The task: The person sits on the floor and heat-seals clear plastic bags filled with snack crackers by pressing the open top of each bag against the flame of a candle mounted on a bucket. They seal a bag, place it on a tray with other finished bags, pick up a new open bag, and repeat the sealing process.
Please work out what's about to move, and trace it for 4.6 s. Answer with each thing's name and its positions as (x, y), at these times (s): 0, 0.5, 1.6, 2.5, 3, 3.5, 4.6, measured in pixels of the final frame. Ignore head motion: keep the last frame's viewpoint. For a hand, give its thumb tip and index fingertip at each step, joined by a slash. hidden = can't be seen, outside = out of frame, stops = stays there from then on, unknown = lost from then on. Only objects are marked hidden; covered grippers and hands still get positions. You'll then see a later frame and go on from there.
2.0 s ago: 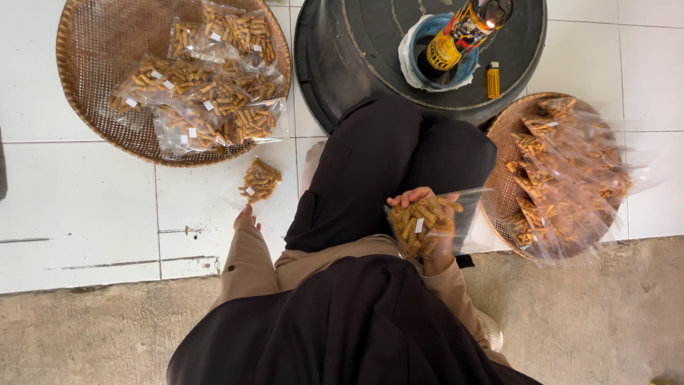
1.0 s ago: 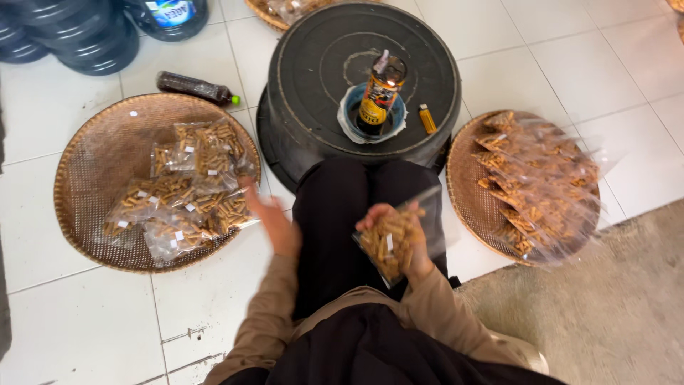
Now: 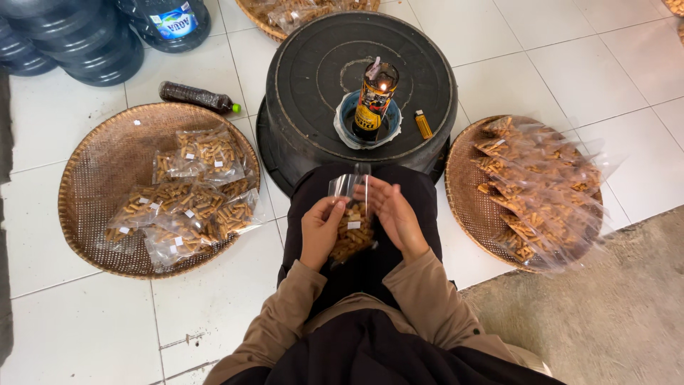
clear cracker bag with white label: (353, 219) (342, 214) (324, 209) (329, 215) (332, 216) (336, 223) (338, 229)
left hand: (342, 203)/(347, 199) (308, 181)/(311, 176) (309, 167)/(314, 161) (320, 177)/(318, 177) (327, 172)/(327, 175) (329, 178)/(328, 181) (334, 183)/(332, 186)
right hand: (390, 187)/(364, 180) (358, 165)/(361, 168) (332, 167)/(330, 165) (336, 177)/(333, 174) (339, 175)/(341, 176) (341, 177)/(341, 180) (340, 183)/(341, 185)

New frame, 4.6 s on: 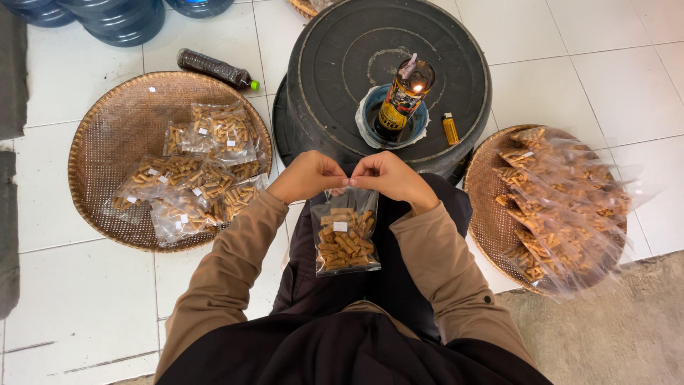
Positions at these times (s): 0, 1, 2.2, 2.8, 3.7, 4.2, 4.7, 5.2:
clear cracker bag with white label: (345, 230) (345, 237) (348, 238) (383, 217) (398, 164) stops
left hand: (347, 182)/(344, 185) (340, 192)/(340, 194) (350, 196)/(349, 195) (387, 169)/(385, 170) (385, 116)/(385, 117) (381, 115)/(382, 118) (381, 114)/(382, 117) (382, 113)/(377, 111)
right hand: (353, 183)/(353, 185) (351, 191)/(351, 193) (361, 192)/(365, 194) (416, 163)/(417, 167) (414, 105)/(412, 111) stops

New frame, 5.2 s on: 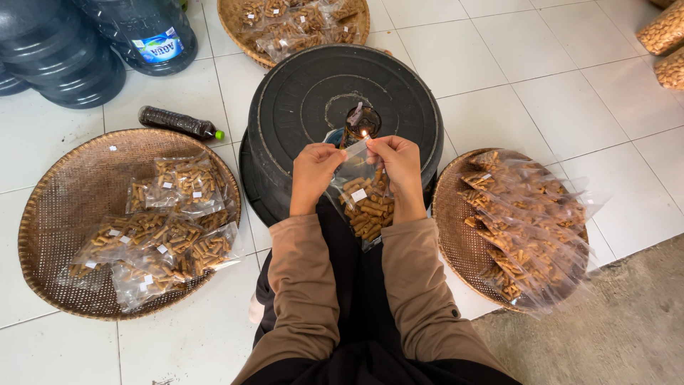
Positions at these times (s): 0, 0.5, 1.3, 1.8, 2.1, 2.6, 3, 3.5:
clear cracker bag with white label: (362, 198) (364, 194) (368, 188) (370, 187) (372, 185) (373, 184) stops
right hand: (371, 140)/(370, 145) (374, 137)/(374, 142) (383, 134)/(383, 139) (388, 133)/(388, 137) (391, 132)/(390, 137) (394, 131)/(393, 135) (399, 131)/(398, 135) (403, 130)/(402, 134)

